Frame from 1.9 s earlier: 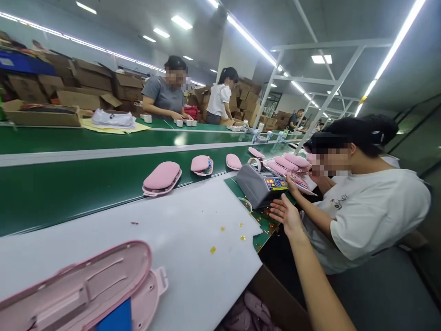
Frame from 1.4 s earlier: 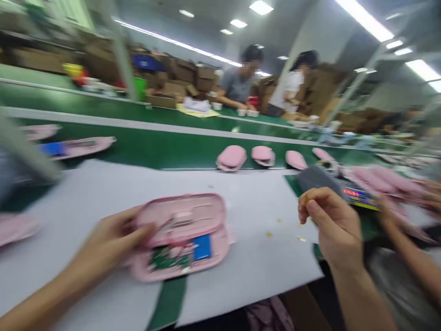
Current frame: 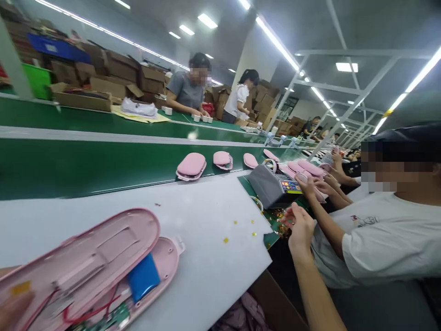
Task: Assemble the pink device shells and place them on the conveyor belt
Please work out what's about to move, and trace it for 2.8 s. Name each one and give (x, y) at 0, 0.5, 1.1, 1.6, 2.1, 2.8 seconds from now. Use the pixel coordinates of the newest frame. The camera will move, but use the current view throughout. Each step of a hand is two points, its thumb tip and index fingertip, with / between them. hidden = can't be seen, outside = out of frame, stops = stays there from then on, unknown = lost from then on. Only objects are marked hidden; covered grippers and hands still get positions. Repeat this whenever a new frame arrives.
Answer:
pink oval cover shell: hidden hidden (105, 260) (79, 267) (48, 284) (100, 293)
small yellow tape piece: hidden hidden (37, 283) outside outside hidden
small yellow tape piece: hidden hidden (267, 220) outside hidden hidden
right hand: (288, 203)/(284, 210) (293, 208)/(291, 209) (264, 228)/(264, 227) outside outside outside/(45, 287)

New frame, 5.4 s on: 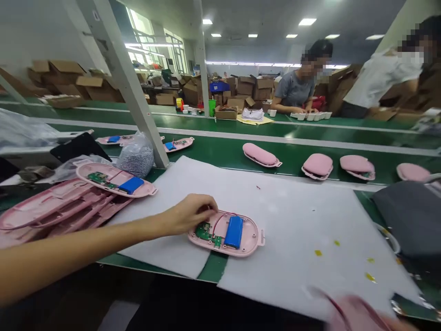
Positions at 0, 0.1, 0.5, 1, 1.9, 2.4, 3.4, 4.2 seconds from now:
pink oval cover shell: hidden hidden (206, 203) (207, 206) (216, 200) (220, 198) (204, 206) (208, 201)
left hand: (214, 213)/(215, 217) (211, 207)/(211, 209) (187, 211)/(195, 211) (189, 202)/(192, 202) unknown

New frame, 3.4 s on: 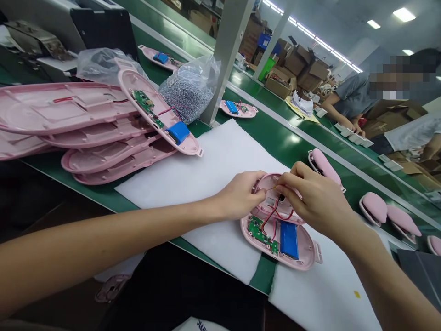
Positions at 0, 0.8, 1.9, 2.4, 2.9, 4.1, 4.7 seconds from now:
pink base shell with circuit board and battery: (279, 239) (279, 239) (279, 239) (279, 239) (279, 239) (279, 239) (257, 228)
pink oval cover shell: (279, 198) (296, 194) (298, 191) (301, 191) (304, 191) (292, 190) (276, 224)
left hand: (267, 191)/(275, 190) (270, 187)/(273, 182) (273, 184)/(269, 176) unknown
right hand: (282, 186)/(281, 188) (282, 180)/(287, 178) (360, 182)/(348, 185) outside unknown

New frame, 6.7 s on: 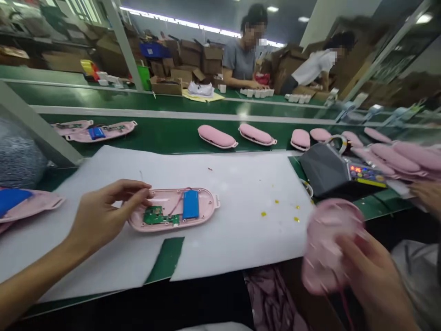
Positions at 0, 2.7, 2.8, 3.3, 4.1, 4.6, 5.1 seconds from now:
pink base shell with circuit board and battery: (172, 209) (166, 226) stops
pink oval cover shell: (332, 246) (168, 191) (159, 195) (147, 209) (152, 211) (157, 198) (162, 183)
small yellow tape piece: hidden (281, 187) (233, 186) (193, 195) (139, 208) (139, 201) (139, 194)
left hand: (153, 192)/(150, 190) (149, 196)/(154, 189) (148, 200)/(155, 194) (139, 209)/(149, 208) (138, 214)/(147, 214) unknown
right hand: (327, 226)/(324, 223) (277, 188)/(277, 197) (236, 188)/(238, 194) (147, 200)/(153, 204) (155, 195)/(169, 187) (317, 173)/(311, 182) (334, 190)/(334, 192)

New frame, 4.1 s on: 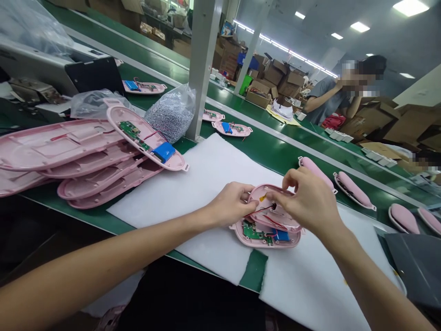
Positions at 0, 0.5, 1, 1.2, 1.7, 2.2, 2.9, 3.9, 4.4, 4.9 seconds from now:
pink base shell with circuit board and battery: (267, 233) (267, 233) (267, 233) (267, 233) (267, 233) (267, 233) (255, 205) (329, 176) stops
pink oval cover shell: (274, 208) (291, 200) (310, 192) (303, 192) (275, 190) (280, 194) (271, 199) (334, 170) stops
pink base shell with circuit board and battery: (232, 129) (232, 129) (232, 129) (232, 129) (232, 129) (232, 129) (246, 128) (250, 224) (241, 226) (249, 213)
small yellow tape piece: (262, 198) (264, 192) (266, 186) (267, 183) (255, 186) (259, 189) hidden hidden hidden hidden
small yellow tape piece: hidden hidden hidden (301, 205) (254, 203) (257, 202) hidden hidden hidden hidden
right hand: (273, 193)/(290, 193) outside outside (324, 221)/(311, 218) (262, 204)/(261, 209) (271, 199)/(289, 206) (276, 218)/(270, 178) unknown

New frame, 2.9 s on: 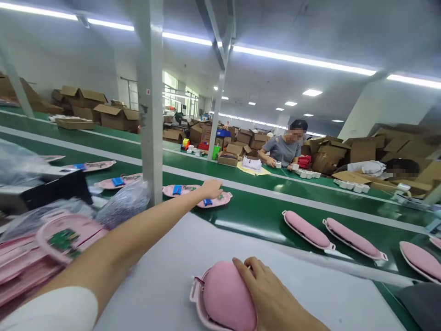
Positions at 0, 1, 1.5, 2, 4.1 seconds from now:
pink base shell with circuit board and battery: (219, 308) (309, 243) stops
pink oval cover shell: (231, 294) (310, 234) stops
pink base shell with circuit board and battery: (212, 199) outside outside (228, 325) outside
left hand: (232, 198)/(230, 193) outside/(221, 325) (226, 325)/(218, 300) (218, 302)/(213, 289) unknown

